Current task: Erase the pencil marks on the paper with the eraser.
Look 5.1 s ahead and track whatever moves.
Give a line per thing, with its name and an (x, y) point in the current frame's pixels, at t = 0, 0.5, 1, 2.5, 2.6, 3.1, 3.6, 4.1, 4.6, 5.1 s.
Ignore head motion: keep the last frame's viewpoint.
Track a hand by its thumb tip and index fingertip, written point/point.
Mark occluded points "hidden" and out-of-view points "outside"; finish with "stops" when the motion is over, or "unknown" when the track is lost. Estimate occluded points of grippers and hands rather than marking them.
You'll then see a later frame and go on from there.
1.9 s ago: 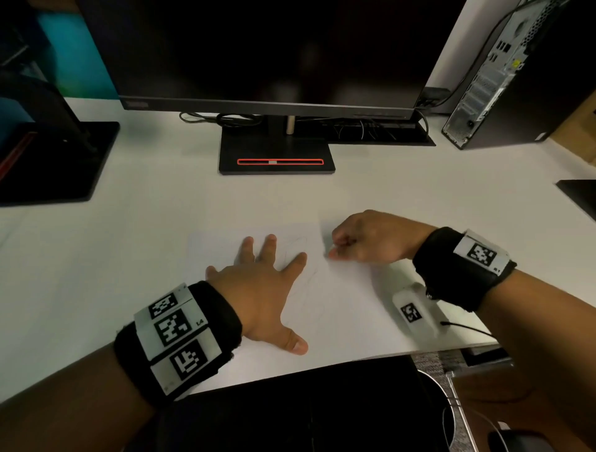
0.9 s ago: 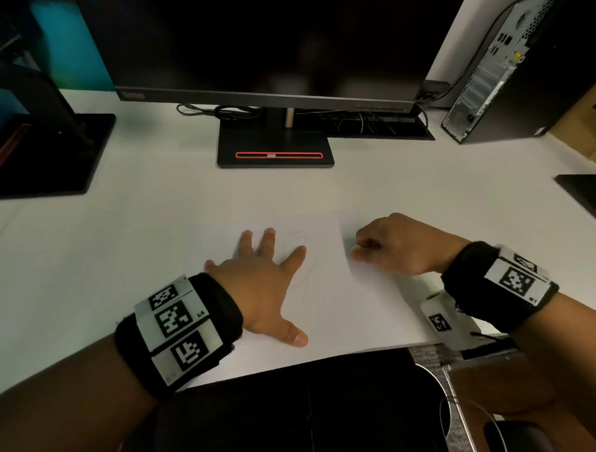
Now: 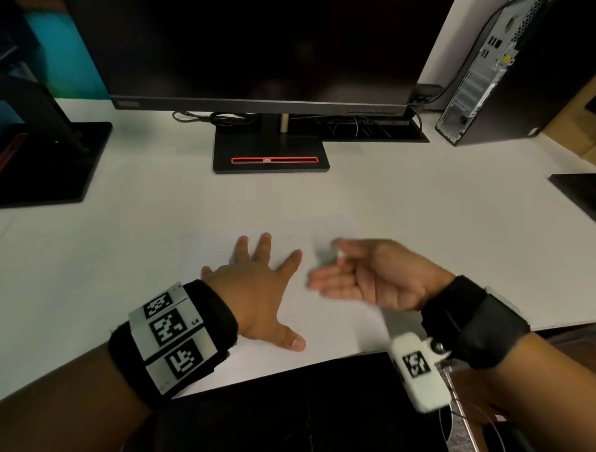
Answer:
small white eraser: (339, 253) (359, 220) (374, 224) (316, 311) (323, 310) (318, 322) (324, 297) (317, 312) (319, 289) (321, 292)
right hand: (333, 241)/(327, 262) (357, 213)/(348, 226) (370, 219)/(381, 223) (318, 319)/(330, 319) (324, 314)/(337, 313) (319, 329)/(332, 327) (323, 303)/(339, 303) (318, 321)/(332, 317) (317, 297)/(336, 292) (320, 296)/(338, 291)

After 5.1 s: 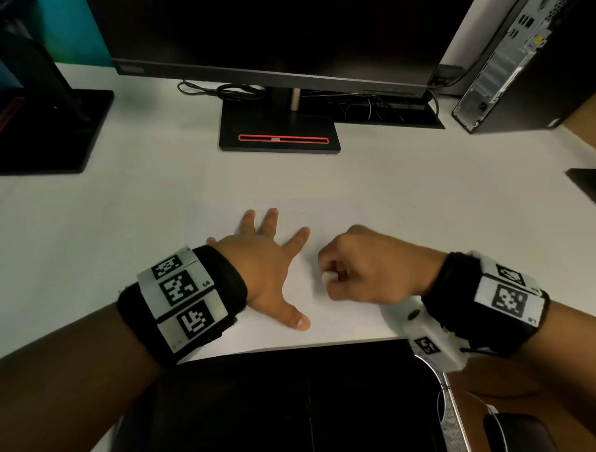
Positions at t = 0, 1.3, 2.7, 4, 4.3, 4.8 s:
small white eraser: (329, 277) (321, 264) (319, 245) (327, 229) (332, 219) (327, 215)
left hand: (305, 330)/(305, 230) (304, 332)/(306, 231) (304, 333)/(304, 232) (303, 332)/(294, 225) (302, 333)/(293, 228) (295, 288)/(279, 225)
right hand: (328, 281)/(347, 277) (319, 269)/(337, 269) (321, 250)/(340, 245) (328, 233)/(345, 230) (333, 224)/(354, 221) (325, 219)/(349, 224)

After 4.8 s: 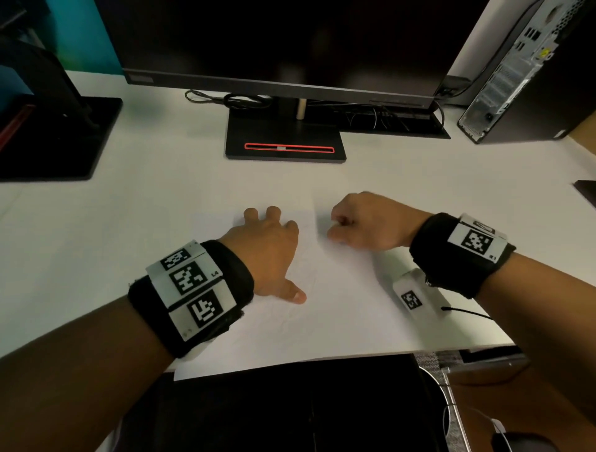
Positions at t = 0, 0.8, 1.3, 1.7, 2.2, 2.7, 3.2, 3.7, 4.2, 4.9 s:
small white eraser: (332, 226) (334, 217) (316, 236) (322, 220) (310, 233) (321, 215) (333, 225) (320, 238) (316, 222) (307, 228)
right hand: (330, 229)/(354, 235) (332, 220)/(357, 224) (316, 237)/(343, 238) (319, 223)/(344, 226) (309, 234)/(334, 236) (317, 219)/(343, 221) (331, 229)/(356, 230) (319, 238)/(343, 241) (314, 224)/(338, 229) (305, 229)/(331, 233)

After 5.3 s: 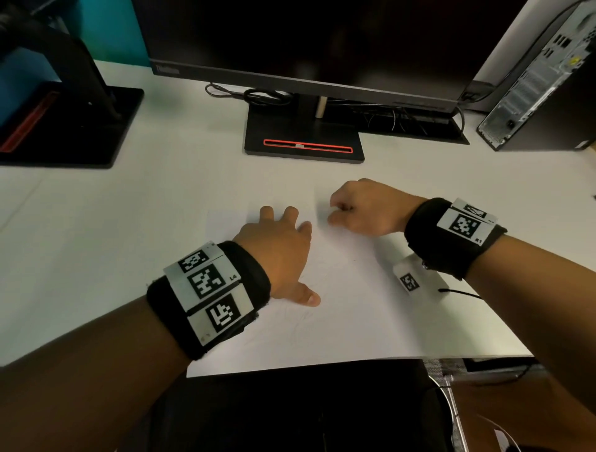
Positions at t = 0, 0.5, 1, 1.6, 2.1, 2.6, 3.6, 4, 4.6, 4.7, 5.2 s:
small white eraser: (332, 212) (318, 226) (325, 212) (336, 210) (348, 219) (448, 231) (397, 201) (373, 192) (420, 184) (378, 206) (347, 203)
left hand: (315, 299)/(301, 227) (316, 300)/(307, 222) (315, 304)/(298, 219) (314, 304)/(295, 219) (294, 325)/(298, 223) (290, 327)/(299, 226) (273, 329)/(295, 226) (276, 324)/(288, 215) (275, 325)/(288, 219) (275, 325)/(290, 219) (274, 327)/(289, 224)
right hand: (329, 215)/(354, 220) (316, 231)/(342, 236) (323, 215)/(348, 219) (333, 216)/(357, 218) (342, 227)/(351, 241) (442, 228)/(440, 233) (397, 204)/(391, 204) (370, 194)/(360, 196) (418, 186)/(416, 194) (373, 206)/(363, 221) (345, 200)/(331, 214)

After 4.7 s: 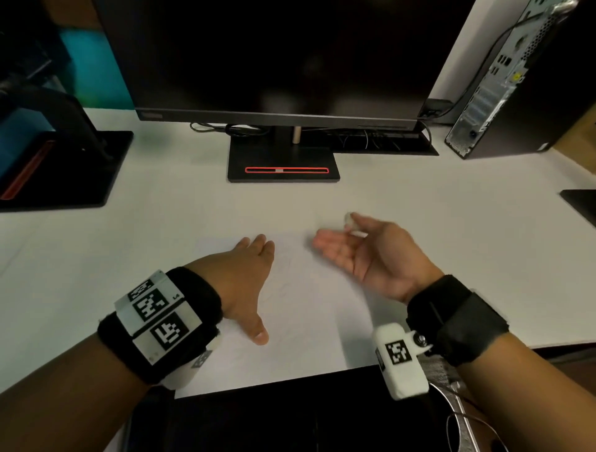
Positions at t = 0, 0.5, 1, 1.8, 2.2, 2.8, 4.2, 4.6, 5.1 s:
small white eraser: (349, 221) (323, 220) (301, 239) (290, 243) (294, 236) (293, 232) (292, 260) (299, 252) (304, 261)
left hand: (262, 340)/(271, 239) (261, 341)/(272, 243) (277, 320)/(273, 248) stops
right hand: (346, 221)/(336, 235) (321, 217)/(310, 231) (298, 241)/(318, 256) (290, 241)/(313, 252) (289, 237)/(314, 250) (287, 232)/(312, 245) (289, 262)/(311, 272) (294, 255)/(318, 264) (299, 263)/(325, 270)

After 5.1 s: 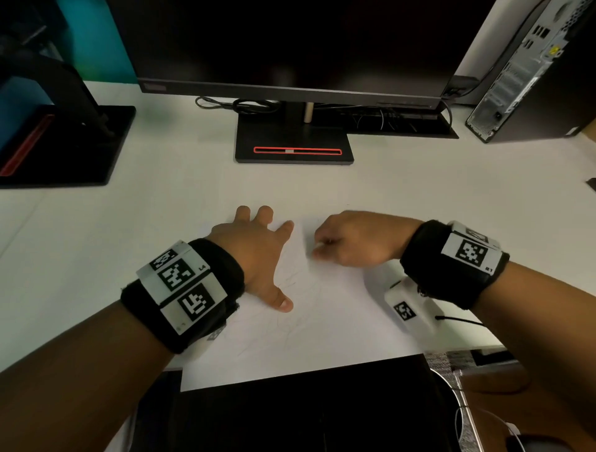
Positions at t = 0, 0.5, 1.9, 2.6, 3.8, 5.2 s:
small white eraser: (316, 247) (312, 273) (303, 257) (298, 280) (308, 301) (318, 287)
left hand: (286, 308)/(288, 222) (289, 306)/(308, 233) (282, 331)/(303, 248) (281, 331)/(299, 231) (286, 338)/(302, 237) (282, 346)/(313, 244)
right hand: (311, 249)/(338, 257) (311, 273)/(337, 282) (301, 260)/(308, 271) (295, 282)/(310, 291) (308, 299)/(334, 308) (315, 289)/(339, 298)

